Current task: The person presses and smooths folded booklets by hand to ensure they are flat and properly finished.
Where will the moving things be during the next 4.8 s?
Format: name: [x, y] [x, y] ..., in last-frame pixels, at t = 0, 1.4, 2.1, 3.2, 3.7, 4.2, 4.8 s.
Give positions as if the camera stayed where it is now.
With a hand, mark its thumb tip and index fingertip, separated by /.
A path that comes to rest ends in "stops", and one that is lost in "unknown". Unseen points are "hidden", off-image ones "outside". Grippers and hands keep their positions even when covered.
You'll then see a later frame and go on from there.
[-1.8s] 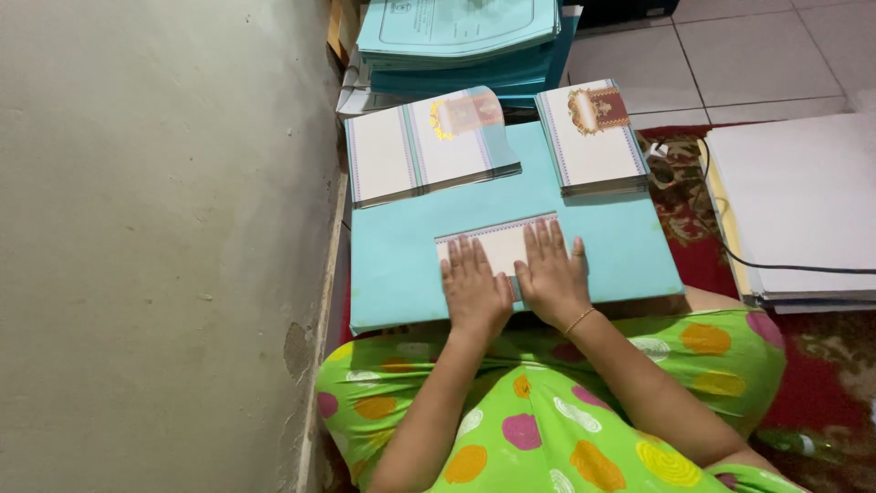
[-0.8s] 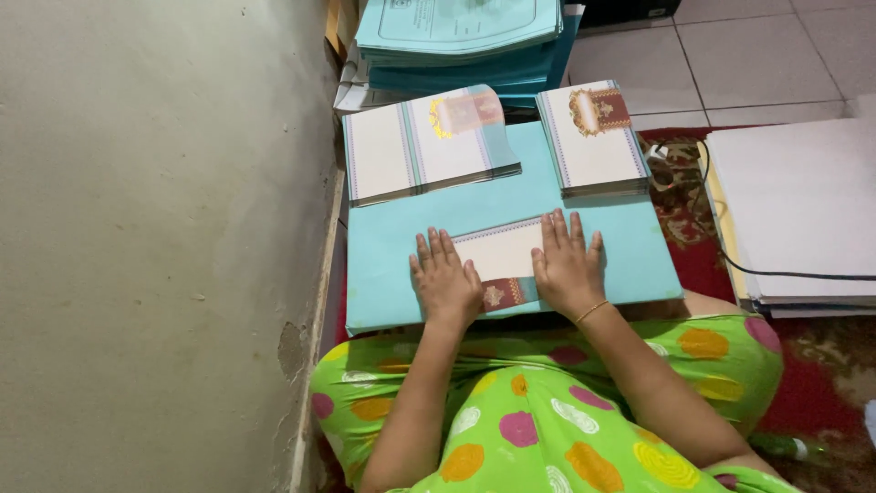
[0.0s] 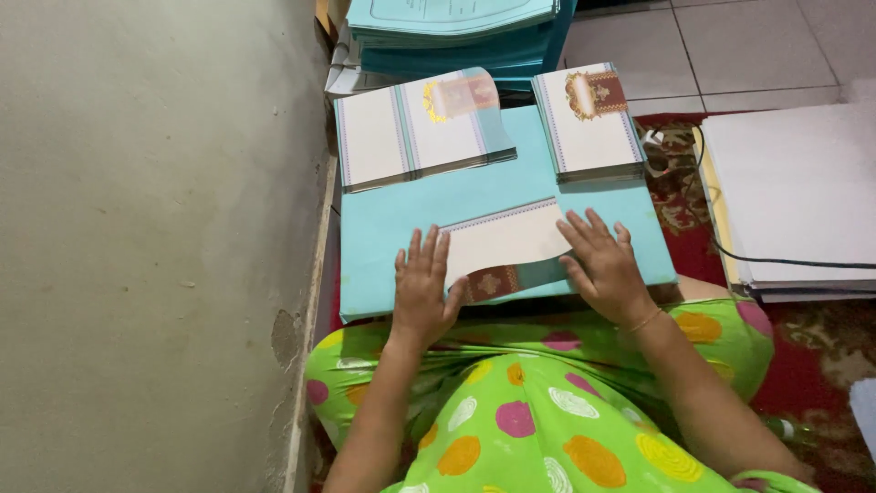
left hand: [466, 278]/[447, 233] [482, 247]/[469, 216] [482, 248]/[470, 216] [499, 245]/[469, 216] [502, 247]/[470, 218] [471, 237]/[440, 204] [527, 298]/[519, 246]
right hand: [560, 259]/[554, 224] [516, 223]/[530, 196] [505, 246]/[499, 216] [493, 286]/[487, 253] [504, 251]/[499, 220] [519, 230]/[525, 199] [519, 230]/[525, 199]

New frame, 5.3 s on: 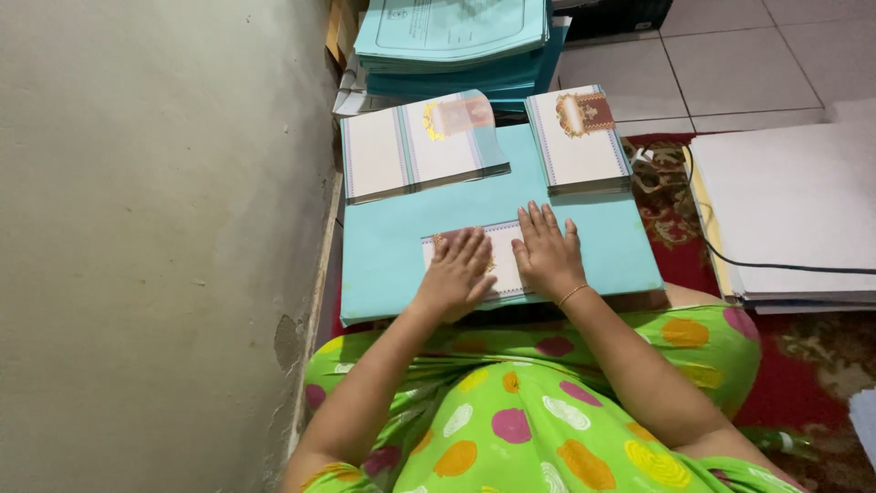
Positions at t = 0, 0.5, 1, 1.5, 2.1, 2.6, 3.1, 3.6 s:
folded cream booklet with maroon and gold emblem: [487, 264] [487, 264] [488, 263] [490, 263] [497, 261] [584, 116] [579, 132] [575, 130]
left hand: [498, 276]/[488, 241] [471, 249]/[450, 221] [475, 251]/[439, 224] [478, 254]/[446, 223] [466, 246]/[432, 211] [568, 193]/[535, 148] [564, 185]/[539, 155] [552, 176]/[525, 143]
right hand: [513, 239]/[519, 212] [514, 241]/[519, 213] [514, 239]/[519, 212] [508, 247]/[514, 216] [510, 242]/[505, 219] [615, 131]/[631, 114] [603, 153]/[623, 140] [598, 132]/[614, 106]

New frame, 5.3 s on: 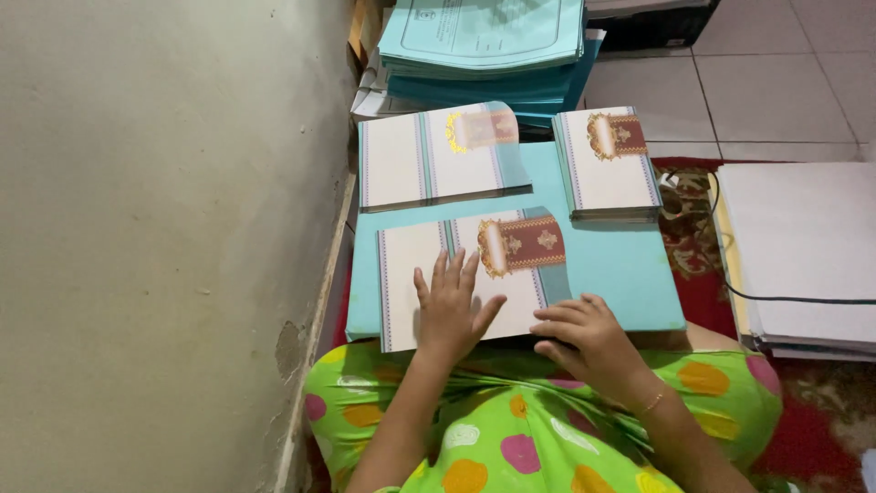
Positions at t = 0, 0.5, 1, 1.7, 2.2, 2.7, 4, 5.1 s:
left hand: [506, 296]/[476, 257] [495, 280]/[468, 243] [494, 279]/[468, 243] [501, 278]/[475, 242] [503, 287]/[476, 248] [502, 286]/[474, 246] [505, 293]/[471, 255] [498, 287]/[466, 252]

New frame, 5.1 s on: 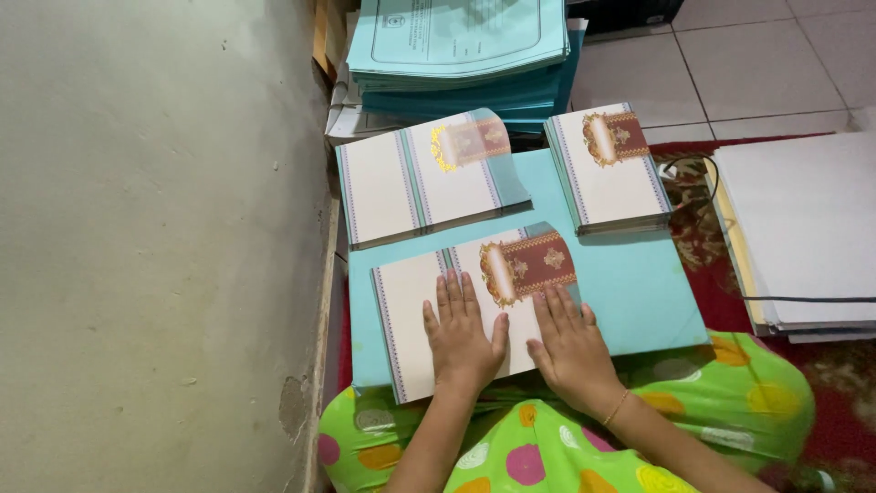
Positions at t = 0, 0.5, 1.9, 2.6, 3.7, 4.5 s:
left hand: [505, 313]/[466, 278] [506, 312]/[467, 276] [492, 321]/[490, 274] [481, 287]/[450, 247] [485, 292]/[459, 254] [504, 304]/[466, 269]
right hand: [527, 337]/[532, 292] [517, 308]/[525, 266] [505, 263]/[518, 228] [506, 263]/[517, 229] [505, 264]/[517, 230] [504, 298]/[519, 252]

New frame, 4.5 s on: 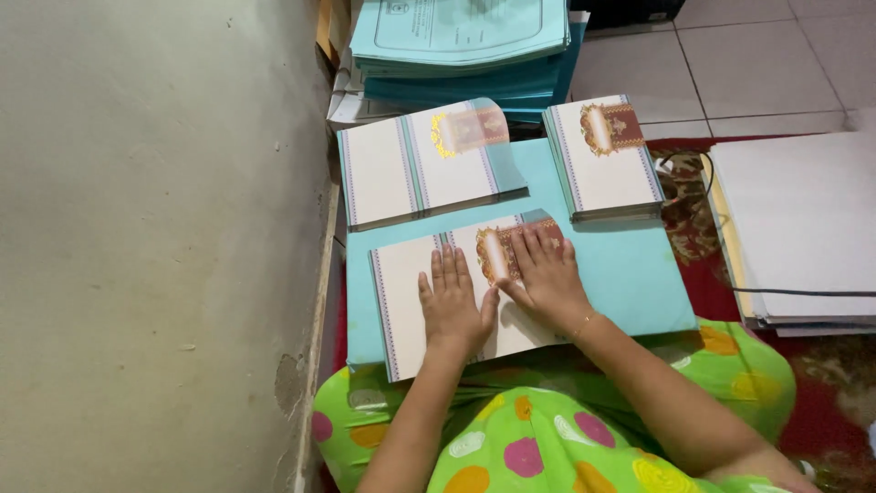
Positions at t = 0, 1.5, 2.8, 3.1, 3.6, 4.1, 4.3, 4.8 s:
left hand: [496, 288]/[459, 254] [499, 290]/[461, 253] [530, 353]/[516, 290] [477, 274]/[451, 235] [480, 275]/[450, 237] [500, 290]/[467, 250] [489, 279]/[450, 249] [508, 363]/[503, 309]
right hand: [496, 284]/[513, 239] [498, 268]/[519, 224] [501, 257]/[521, 219] [504, 256]/[520, 222] [503, 257]/[518, 222] stops

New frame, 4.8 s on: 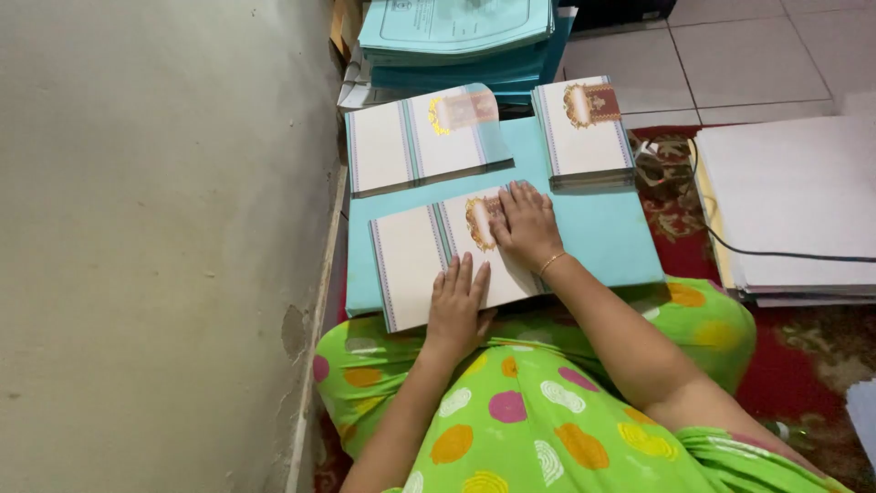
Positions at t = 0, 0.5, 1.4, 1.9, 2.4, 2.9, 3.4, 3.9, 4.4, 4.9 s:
cream booklet with teal stripes and curved flap: [463, 253] [459, 261] [508, 224] [503, 220] [485, 240] stops
left hand: [491, 316]/[486, 264] [479, 302]/[485, 264] [461, 307]/[449, 260] [462, 285]/[476, 250] [461, 223]/[440, 192] [487, 258]/[469, 224] [477, 234]/[456, 207] [470, 213]/[447, 189] [472, 218]/[455, 192] [482, 244]/[461, 213]
right hand: [491, 221]/[499, 192] [539, 274]/[539, 250] [573, 266]/[574, 275] [538, 271]/[540, 263] [502, 250]/[516, 210] [486, 235]/[487, 206] [488, 239]/[488, 209] stops

